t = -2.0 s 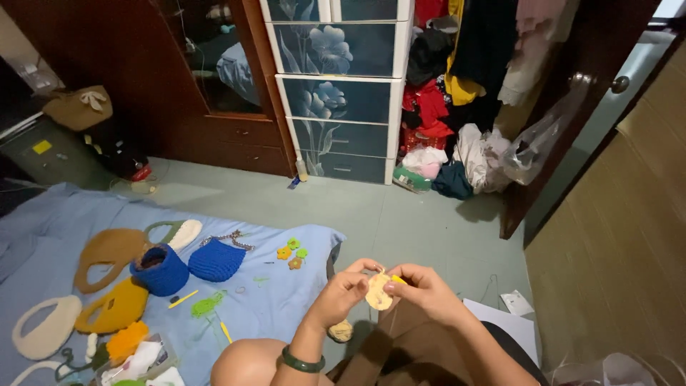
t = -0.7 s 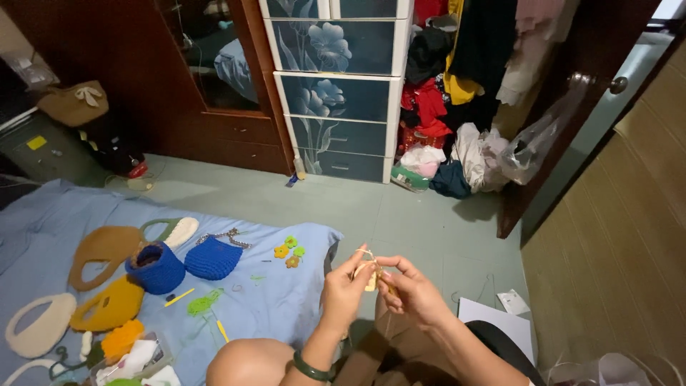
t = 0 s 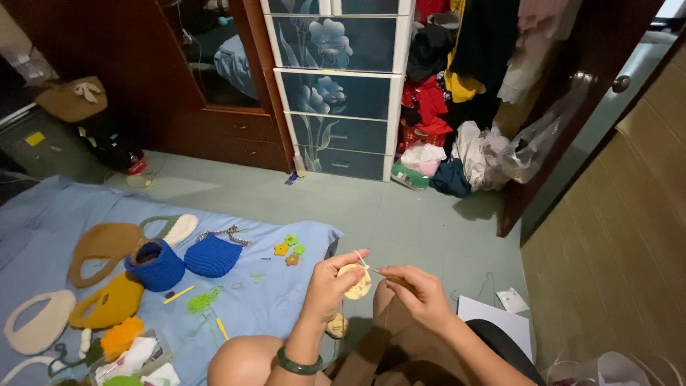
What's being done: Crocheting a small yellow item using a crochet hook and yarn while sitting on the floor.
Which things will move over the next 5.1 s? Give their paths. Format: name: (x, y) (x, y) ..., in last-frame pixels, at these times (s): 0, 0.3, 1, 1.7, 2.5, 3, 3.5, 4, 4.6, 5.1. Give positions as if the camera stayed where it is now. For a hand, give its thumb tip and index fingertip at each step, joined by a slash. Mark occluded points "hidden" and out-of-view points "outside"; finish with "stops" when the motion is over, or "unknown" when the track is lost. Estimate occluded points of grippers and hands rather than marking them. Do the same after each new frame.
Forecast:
small pale yellow crochet piece: (356, 283) (366, 284) (379, 292) (384, 293) (380, 280) (376, 288) (373, 292) (369, 284) (362, 287) (359, 286)
left hand: (359, 274)/(365, 254) (368, 276)/(371, 259) (379, 283)/(381, 285) (362, 264)/(372, 280) (375, 279)/(371, 289) (365, 267)/(376, 277) (371, 281)/(375, 260) (370, 275)/(366, 246) (364, 275)/(367, 251) (362, 274)/(368, 251)

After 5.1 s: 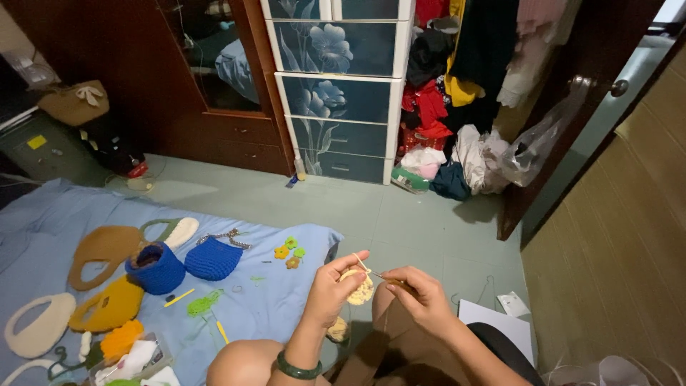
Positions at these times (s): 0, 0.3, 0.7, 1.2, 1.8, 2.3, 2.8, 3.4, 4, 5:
small pale yellow crochet piece: (358, 288) (357, 289) (354, 286) (373, 289) (368, 294) (375, 292) (375, 296) (374, 285) (364, 294) (366, 270)
left hand: (361, 277)/(367, 254) (360, 277)/(367, 256) (357, 274)/(365, 255) (370, 290)/(372, 258) (372, 289)/(372, 267) (377, 290)/(379, 273) (378, 292)/(374, 252) (375, 279)/(370, 247) (368, 285)/(374, 260) (368, 268)/(371, 260)
right hand: (391, 288)/(383, 278) (392, 289)/(382, 279) (392, 293)/(383, 286) (392, 282)/(378, 266) (390, 286)/(375, 275) (399, 279)/(385, 267) (394, 286)/(379, 276) (397, 276)/(383, 263) (412, 297)/(381, 285) (395, 287)/(374, 265)

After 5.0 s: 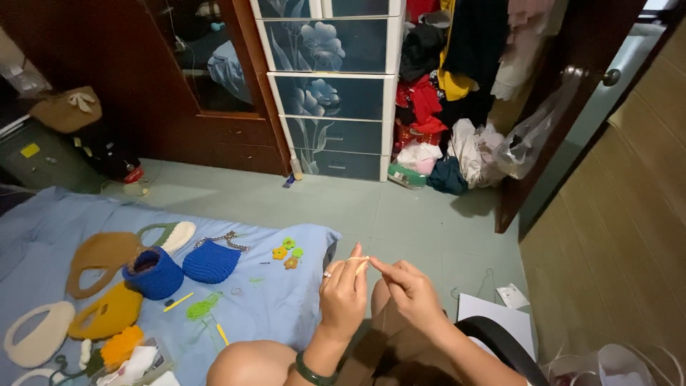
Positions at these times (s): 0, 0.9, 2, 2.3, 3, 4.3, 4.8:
small pale yellow crochet piece: (361, 268) (370, 274) (371, 285) (362, 284) (356, 281) (356, 286) (373, 271)
yellow-handled crochet hook: (383, 273) (381, 272) (390, 275) (388, 281) (386, 275) (390, 286) (391, 279)
left hand: (363, 266)/(366, 258) (372, 273)/(363, 252) (368, 280)/(371, 262) (371, 282)/(372, 267) (366, 276)/(362, 252) (364, 286)/(374, 267) (371, 283)/(382, 274)
right hand: (392, 284)/(371, 263) (388, 279)/(377, 260) (397, 283)/(377, 264) (396, 289)/(374, 275) (390, 282)/(381, 272) (396, 288)/(383, 284) (396, 283)/(384, 271)

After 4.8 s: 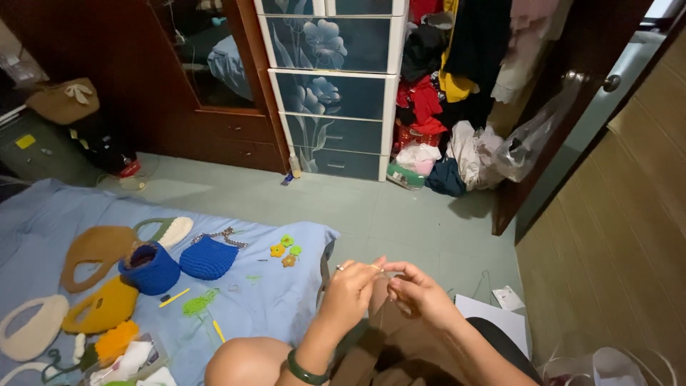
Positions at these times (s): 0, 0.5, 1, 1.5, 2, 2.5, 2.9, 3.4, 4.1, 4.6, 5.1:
small pale yellow crochet piece: (374, 269) (376, 285) (367, 290) (367, 287) (373, 268) (365, 280) (369, 284) (367, 283) (366, 278) (360, 284) (365, 285)
left hand: (372, 281)/(382, 272) (374, 280)/(377, 262) (364, 276)/(372, 267) (367, 277)/(372, 268) (374, 271)/(376, 253) (369, 273)/(367, 253) (367, 280)/(371, 262) (369, 280)/(374, 270) (373, 276)/(367, 247) (368, 278)/(368, 253) (371, 283)/(373, 256)
right hand: (396, 281)/(384, 269) (402, 282)/(385, 264) (416, 297)/(386, 279) (412, 300)/(383, 275) (394, 279)/(382, 265) (402, 287)/(381, 265) (400, 283)/(382, 268) (402, 286)/(382, 273) (394, 281)/(386, 265) (402, 289)/(387, 278) (402, 288)/(388, 278)

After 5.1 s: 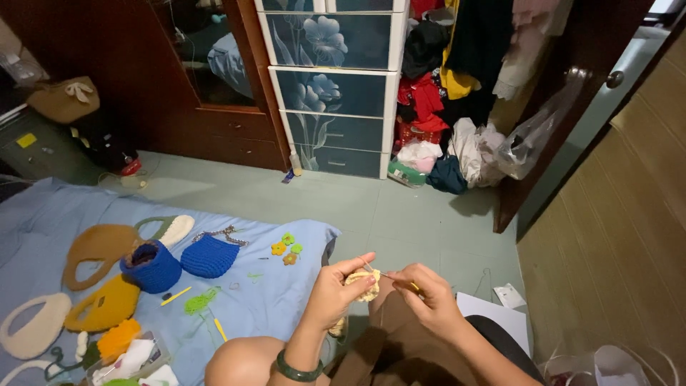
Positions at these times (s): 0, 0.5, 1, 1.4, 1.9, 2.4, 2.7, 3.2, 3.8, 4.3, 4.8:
small pale yellow crochet piece: (364, 285) (369, 289) (373, 287) (373, 278) (360, 286) (359, 282) (377, 277) (367, 287) (374, 272) (365, 278) (364, 276)
yellow-handled crochet hook: (401, 281) (396, 282) (394, 283) (388, 282) (399, 281) (392, 287) (392, 280) (389, 285) (392, 276) stops
left hand: (371, 282)/(372, 256) (370, 283)/(377, 274) (376, 284)/(376, 261) (379, 280)/(373, 250) (365, 284)/(369, 256) (369, 289)/(375, 261) (374, 287)/(382, 277) (368, 286)/(377, 274) (373, 277)/(380, 255) (365, 277)/(369, 254) (374, 281)/(376, 270)

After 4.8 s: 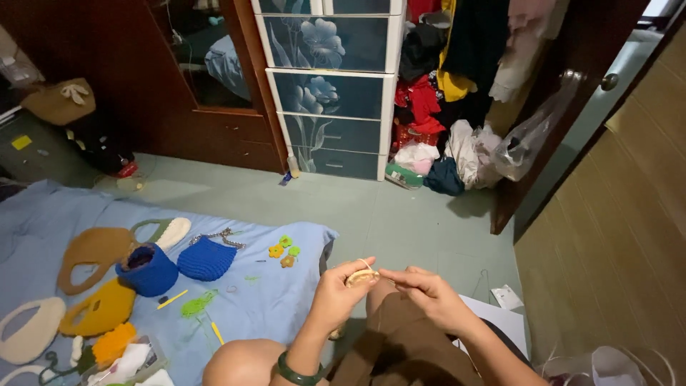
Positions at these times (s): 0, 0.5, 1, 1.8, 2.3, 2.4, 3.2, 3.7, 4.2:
small pale yellow crochet piece: (362, 278) (362, 282) (368, 281) (355, 286) (361, 288) (359, 287) (363, 288) (367, 294) (367, 296)
left hand: (373, 283)/(374, 272) (373, 285)/(379, 271) (372, 284)/(377, 279) (361, 284)/(367, 256) (365, 287)/(374, 269) (369, 284)/(375, 271) (369, 282)/(368, 282) (373, 287)/(372, 286) (374, 285)/(368, 246)

